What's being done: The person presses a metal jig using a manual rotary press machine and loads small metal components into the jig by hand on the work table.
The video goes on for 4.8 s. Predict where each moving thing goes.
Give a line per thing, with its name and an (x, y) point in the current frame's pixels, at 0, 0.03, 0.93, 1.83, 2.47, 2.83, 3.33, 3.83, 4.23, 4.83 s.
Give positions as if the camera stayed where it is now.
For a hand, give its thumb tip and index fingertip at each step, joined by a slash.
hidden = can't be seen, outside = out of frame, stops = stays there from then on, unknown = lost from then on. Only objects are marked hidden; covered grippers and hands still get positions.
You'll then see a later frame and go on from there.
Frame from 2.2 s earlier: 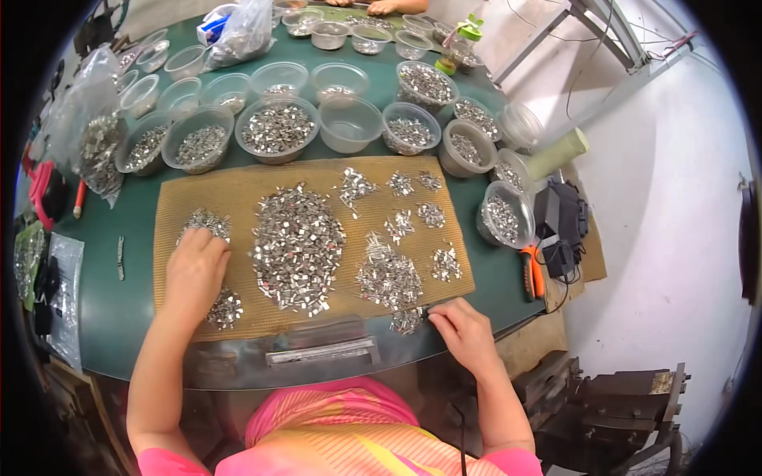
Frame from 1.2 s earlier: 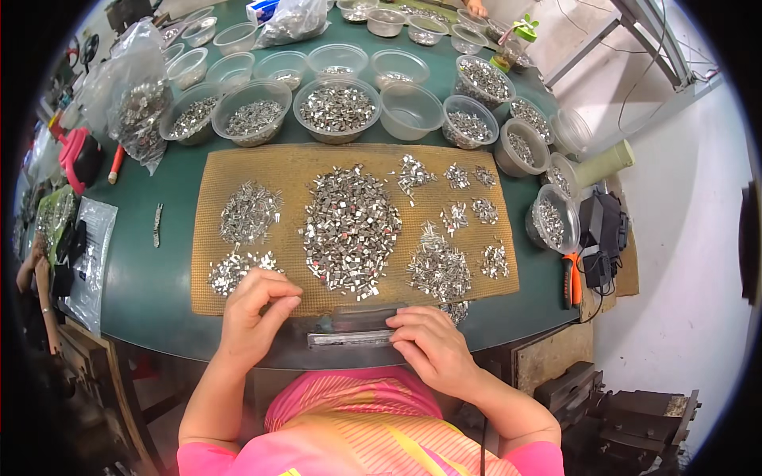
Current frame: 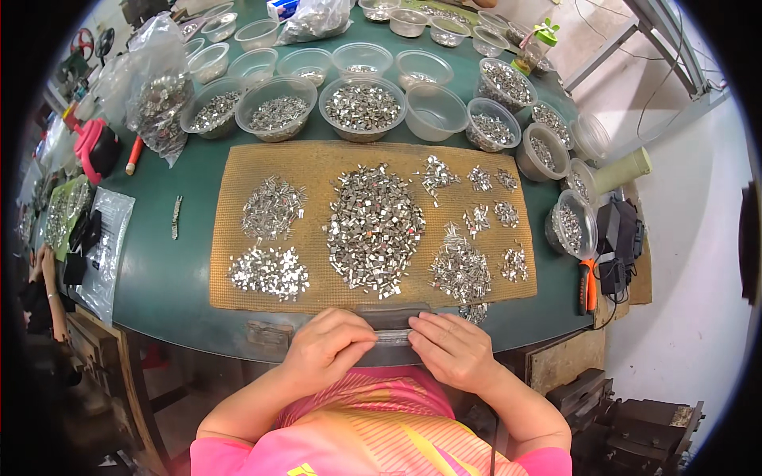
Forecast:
left hand: (368, 344)/(370, 335) (369, 346)/(371, 337) (360, 351)/(367, 334) (269, 268)/(273, 256) (297, 230)/(297, 221) (294, 219)/(294, 213) (303, 262)/(299, 255) (311, 298)/(312, 275) (332, 319)/(331, 304) (355, 337)/(357, 328)
right hand: (419, 345)/(415, 334) (419, 346)/(415, 334) (477, 330)/(482, 320) (466, 320)/(468, 312) (459, 324)/(459, 316) (439, 333)/(438, 324) (417, 344)/(416, 335) (413, 343)/(413, 336) (412, 347)/(410, 340) (416, 350)/(415, 334)

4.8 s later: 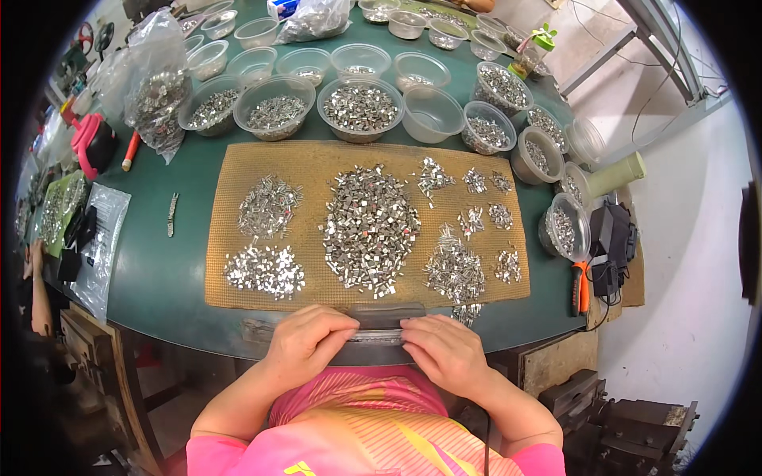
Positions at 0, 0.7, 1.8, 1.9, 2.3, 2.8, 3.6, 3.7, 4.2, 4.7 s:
left hand: (349, 334)/(351, 325) (372, 345)/(374, 337) (374, 351)/(376, 327) (374, 351)/(378, 329) (377, 356)/(382, 334) (311, 295)/(313, 277) (272, 245)/(272, 236) (274, 256)/(276, 246) (278, 288)/(273, 281) (302, 313)/(300, 300)
right hand: (409, 347)/(407, 331) (413, 346)/(407, 331) (325, 219)/(302, 194) (326, 232)/(300, 209) (320, 215)/(306, 203) (314, 201)/(314, 196) (407, 341)/(407, 335) (407, 342)/(406, 336) (405, 346)/(400, 336) (335, 265)/(329, 251)

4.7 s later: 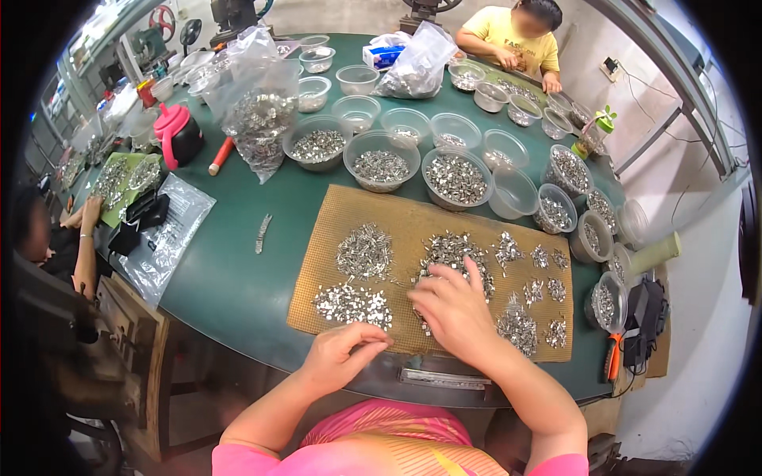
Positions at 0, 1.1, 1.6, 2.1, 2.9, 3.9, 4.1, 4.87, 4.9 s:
left hand: (383, 348)/(383, 336) (442, 386)/(446, 380) (436, 391)/(447, 380) (436, 386)/(445, 372) (390, 282)/(390, 277) (453, 378)/(467, 355) (441, 373)/(457, 352) (423, 391)/(451, 378) (421, 391)/(450, 379)
right hand: (419, 311)/(417, 299) (472, 371)/(476, 366) (459, 385)/(462, 380) (453, 387)/(455, 380) (487, 379)/(486, 370) (462, 373)/(466, 365) (458, 379)/(462, 372) (480, 392)/(481, 377) (482, 393)/(483, 378)

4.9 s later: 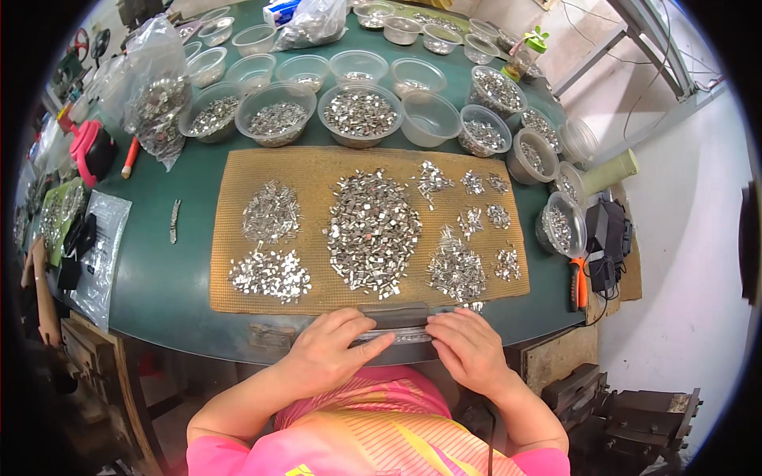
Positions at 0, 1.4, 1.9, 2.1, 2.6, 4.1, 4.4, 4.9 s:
long grooved metal jig: (399, 337) (463, 339) (551, 419) (550, 421) (554, 417) (561, 411) (566, 408) (570, 409)
left hand: (365, 353)/(391, 335) (418, 334)/(435, 313) (556, 394)/(572, 388) (556, 397)/(571, 391) (537, 426)/(546, 416) (524, 431)/(537, 421) (533, 419)/(547, 411) (551, 416)/(560, 405)
right hand: (433, 344)/(429, 328) (482, 381)/(507, 351) (519, 446)/(545, 446) (516, 447)/(542, 448) (510, 433)/(560, 429) outside unknown

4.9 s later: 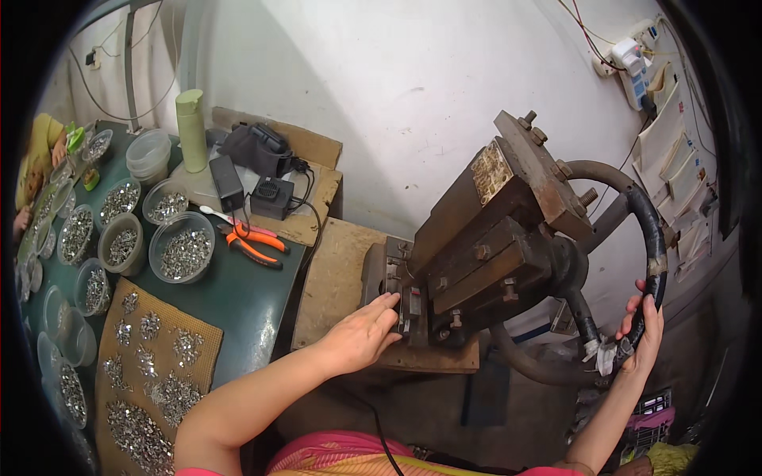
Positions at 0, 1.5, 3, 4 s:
long grooved metal jig: (402, 309) (395, 306) (399, 311) (255, 415)
left hand: (397, 336)/(389, 323) (399, 337)/(390, 301) (402, 342)/(394, 305) (251, 437)/(248, 424)
right hand: (650, 293)/(641, 280) (638, 285)/(636, 276) (596, 356)/(618, 343) (332, 352)/(318, 337)

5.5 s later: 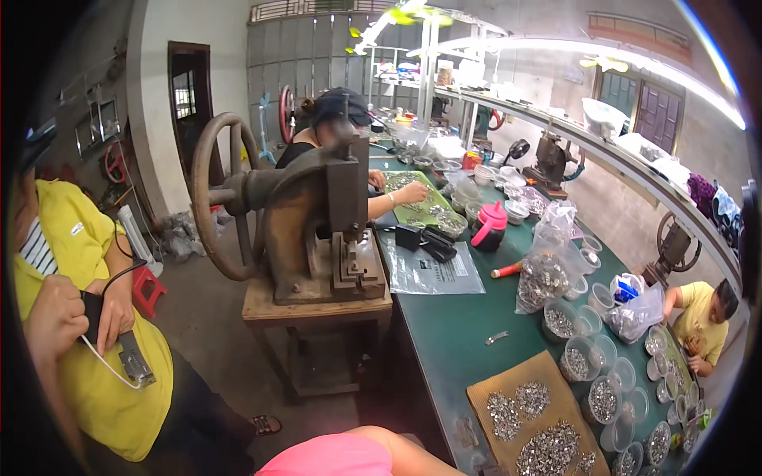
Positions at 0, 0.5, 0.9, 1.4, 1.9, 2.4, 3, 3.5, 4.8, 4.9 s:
long grooved metal jig: hidden hidden hidden (489, 444) (478, 435) (470, 433) (479, 431) stops
left hand: outside outside outside (473, 437)/(490, 431) (466, 463)/(493, 448) (462, 464)/(486, 454) (467, 466)/(491, 453) outside (491, 361)/(498, 346) (489, 363)/(496, 347)

